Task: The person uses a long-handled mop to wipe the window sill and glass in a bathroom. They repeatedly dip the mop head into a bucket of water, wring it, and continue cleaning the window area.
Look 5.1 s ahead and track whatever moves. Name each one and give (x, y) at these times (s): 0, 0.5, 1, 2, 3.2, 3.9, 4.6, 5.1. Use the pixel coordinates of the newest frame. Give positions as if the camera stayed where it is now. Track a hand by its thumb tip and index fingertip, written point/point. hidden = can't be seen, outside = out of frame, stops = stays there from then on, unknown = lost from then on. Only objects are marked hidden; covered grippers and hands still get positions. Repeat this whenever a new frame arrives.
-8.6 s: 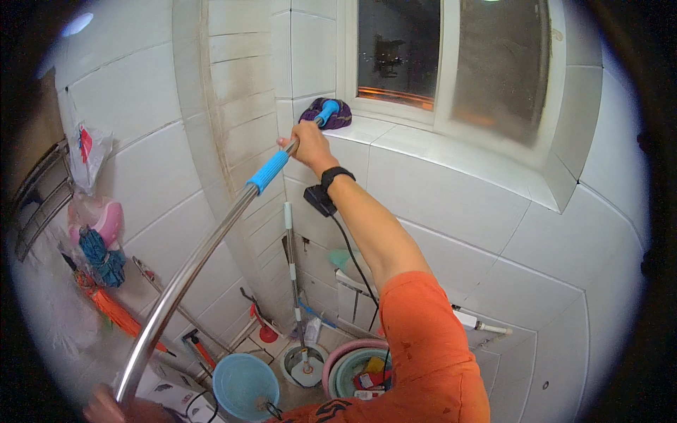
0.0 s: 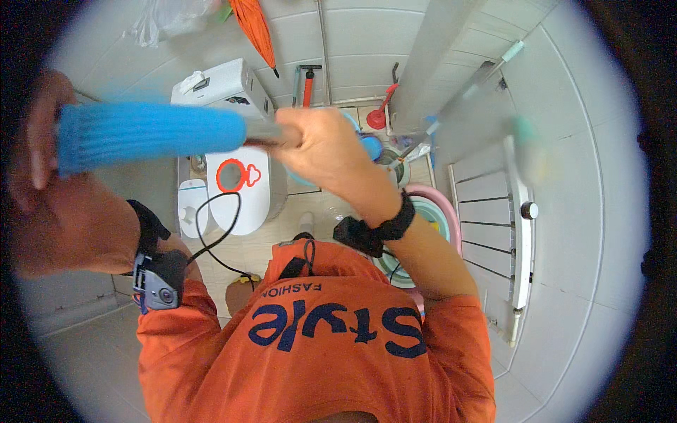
mop with blue grips and purple head: (273, 133) (202, 160) (254, 164) (244, 167) (255, 164) (235, 140) (227, 162) (223, 163)
light blue plastic basin: (354, 132) (354, 132) (354, 132) (354, 132) (321, 118) (355, 132) (337, 99) (311, 83)
off-white cloth rag: hidden (312, 160) (321, 170) (334, 173) hidden (395, 208) hidden hidden
right hand: (266, 154)/(283, 140) (341, 183)/(344, 180) (326, 183)/(325, 173) (345, 163)/(340, 162) (351, 177)/(354, 177) (397, 189)/(401, 185) (388, 150)/(397, 121) (380, 128)/(378, 100)

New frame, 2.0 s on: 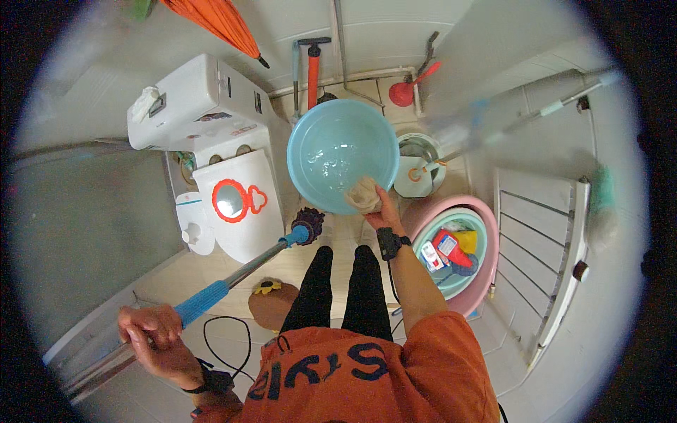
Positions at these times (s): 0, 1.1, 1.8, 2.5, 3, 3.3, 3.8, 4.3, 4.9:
mop with blue grips and purple head: (245, 271) (260, 238) (219, 278) (216, 238) (209, 232) (211, 227) (222, 215) stops
light blue plastic basin: (343, 155) (342, 161) (410, 176) (402, 139) (368, 121) (381, 123) (471, 164) (463, 182) (452, 253)
off-white cloth rag: (363, 196) hidden (440, 247) hidden hidden hidden (435, 254) (386, 229) (322, 196)
left hand: (123, 324)/(145, 328) (156, 284)/(175, 293) unknown
right hand: (377, 186)/(369, 179) (381, 187)/(383, 183) (444, 221)/(447, 211) (441, 182)/(459, 148) (443, 173)/(448, 137) (450, 182)/(462, 148) (468, 233)/(467, 225) (390, 239)/(402, 227) (418, 280)/(414, 273)

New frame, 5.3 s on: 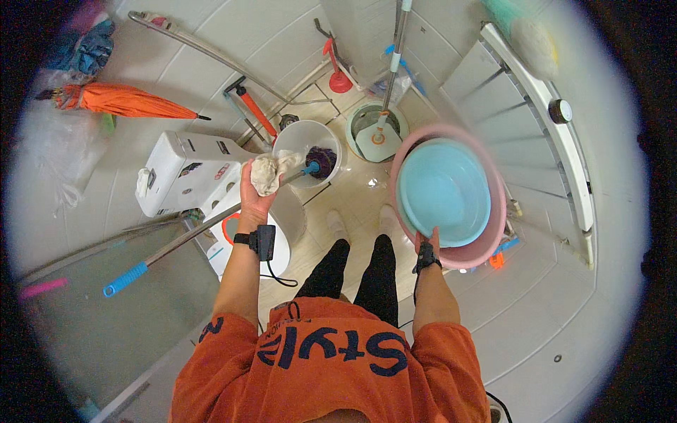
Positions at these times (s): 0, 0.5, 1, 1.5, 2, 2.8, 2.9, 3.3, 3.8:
off-white cloth rag: (270, 171) (286, 164) (279, 148) (272, 133) (265, 118) (330, 108) (387, 138) (463, 280) (541, 272)
left hand: (248, 161)/(262, 155) (254, 153)/(269, 150) (258, 155)/(255, 138) (246, 130)/(246, 133) (233, 116)/(240, 119) (250, 122)/(263, 114) (283, 139)/(292, 126) (423, 287)/(463, 225) (498, 268)/(500, 252)
right hand: (438, 228)/(429, 226) (349, 171)/(342, 165) (268, 125)/(253, 136) (249, 149)/(253, 141) (245, 123)/(254, 120) (398, 139)/(392, 138) (469, 171)/(457, 170) (538, 337)/(529, 299) (599, 352)/(609, 334)

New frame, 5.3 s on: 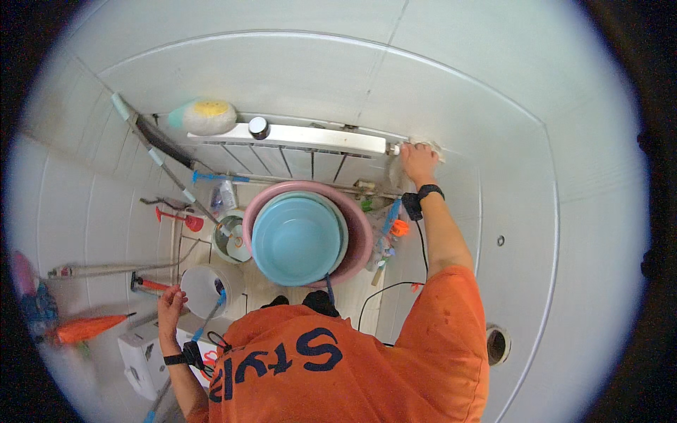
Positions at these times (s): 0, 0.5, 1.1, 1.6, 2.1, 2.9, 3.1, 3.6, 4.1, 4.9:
mop with blue grips and purple head: (193, 338) (193, 338) (170, 377) (108, 390) (133, 357) (93, 368) (108, 356) (120, 373) (146, 388) (146, 356)
off-white cloth rag: (407, 161) (388, 179) (405, 167) (405, 167) (405, 167) (405, 167) (405, 167) hidden hidden hidden
left hand: (180, 293)/(179, 286) (187, 322)/(190, 320) (157, 393)/(161, 398) (77, 385)/(88, 387) (128, 340)/(136, 344) unknown
right hand: (402, 149)/(410, 146) (412, 143)/(419, 140) (354, 196)/(352, 199) (241, 270)/(244, 271) (230, 275)/(233, 276) (162, 265)/(164, 266) (176, 259)/(178, 261) (160, 317)/(151, 312) (182, 365)/(186, 359) (176, 345)/(182, 341)

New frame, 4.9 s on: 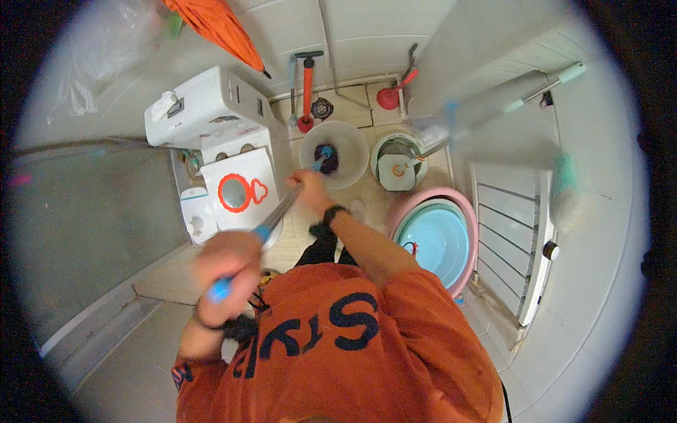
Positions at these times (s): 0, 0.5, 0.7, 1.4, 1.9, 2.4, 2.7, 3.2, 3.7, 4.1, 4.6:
mop with blue grips and purple head: (284, 206) (245, 205) (220, 219) (223, 209) (254, 173) (248, 193) (253, 187) (240, 207) (258, 195) (263, 184) (253, 207)
left hand: (244, 291)/(237, 285) (107, 233)/(125, 234) (78, 324)/(94, 302) (78, 262)/(99, 251) (156, 183)/(167, 185) (132, 288)/(168, 269) (150, 217)/(172, 225) (125, 288)/(156, 277) (141, 214)/(160, 214) (174, 207)/(188, 224) (121, 242)/(145, 249)
right hand: (281, 182)/(288, 185) (267, 197)/(272, 194) (236, 205)/(241, 202) (240, 199)/(251, 198) (266, 164)/(274, 165) (247, 181)/(255, 180) (258, 171)/(266, 173) (244, 187)/(255, 189) (264, 182)/(272, 184) (253, 168)/(261, 174) (257, 197)/(266, 196)

